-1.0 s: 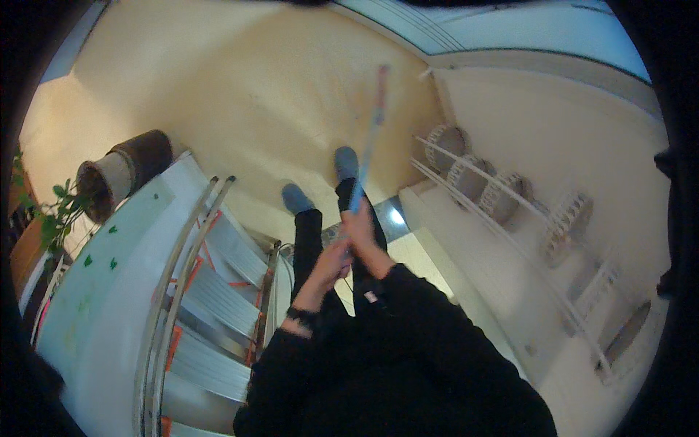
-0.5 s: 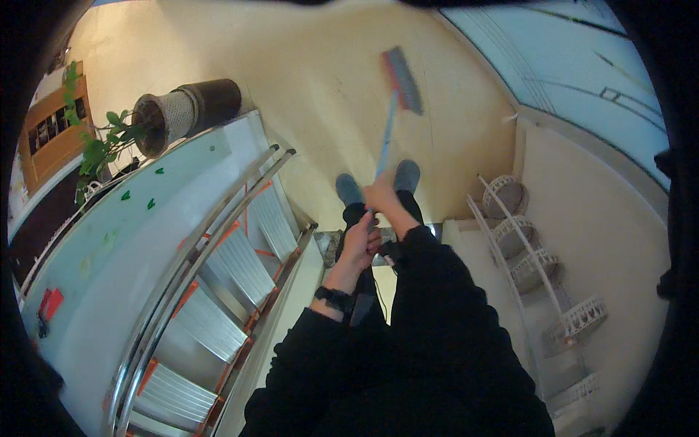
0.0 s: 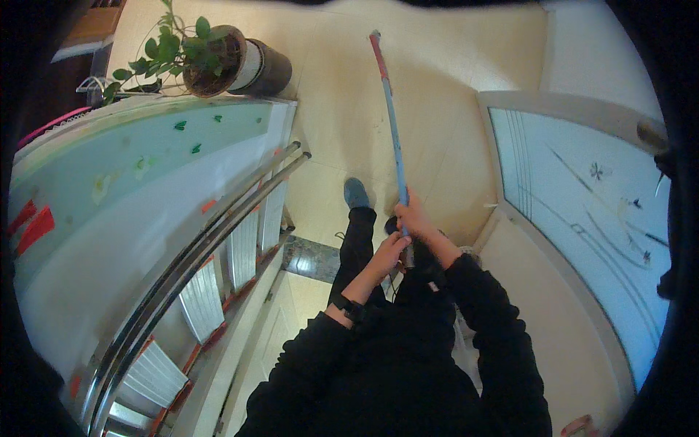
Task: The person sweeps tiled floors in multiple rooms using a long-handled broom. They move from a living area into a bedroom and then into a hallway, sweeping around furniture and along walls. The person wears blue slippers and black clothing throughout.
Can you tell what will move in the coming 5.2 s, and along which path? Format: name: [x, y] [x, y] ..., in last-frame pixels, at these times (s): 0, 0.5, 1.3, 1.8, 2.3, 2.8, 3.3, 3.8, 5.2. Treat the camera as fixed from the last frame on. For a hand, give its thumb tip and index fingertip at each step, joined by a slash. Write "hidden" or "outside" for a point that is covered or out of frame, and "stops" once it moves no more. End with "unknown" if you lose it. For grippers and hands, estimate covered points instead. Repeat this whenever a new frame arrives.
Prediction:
blue-handled broom with red head: [394, 137] [387, 142] outside [513, 51] outside outside outside outside outside
left hand: [407, 237]/[410, 242] [396, 193]/[401, 197] [416, 100]/[421, 106] [424, 37]/[427, 44] [360, 23]/[374, 30] [387, 5]/[391, 6] outside outside outside
right hand: [399, 206]/[403, 188] [456, 161]/[457, 158] outside [528, 91]/[532, 88] [361, 34]/[367, 36] [391, 20]/[401, 23] [285, 7]/[291, 9] outside outside

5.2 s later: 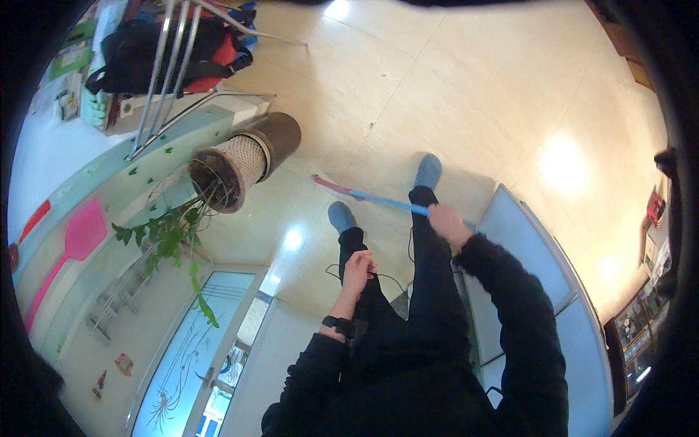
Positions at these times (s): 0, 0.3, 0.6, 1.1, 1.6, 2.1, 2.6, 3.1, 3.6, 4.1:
blue-handled broom with red head: [391, 203] [432, 116] [456, 18] [473, 57] outside outside outside outside hidden hidden
left hand: [367, 254]/[371, 251] [392, 244]/[396, 241] [396, 183]/[402, 182] [405, 136]/[411, 135] [471, 36]/[474, 38] [441, 12]/[445, 13] outside outside outside outside
right hand: [433, 215]/[436, 216] [481, 122]/[484, 121] [506, 31]/[513, 32] [514, 46]/[520, 48] outside outside unknown

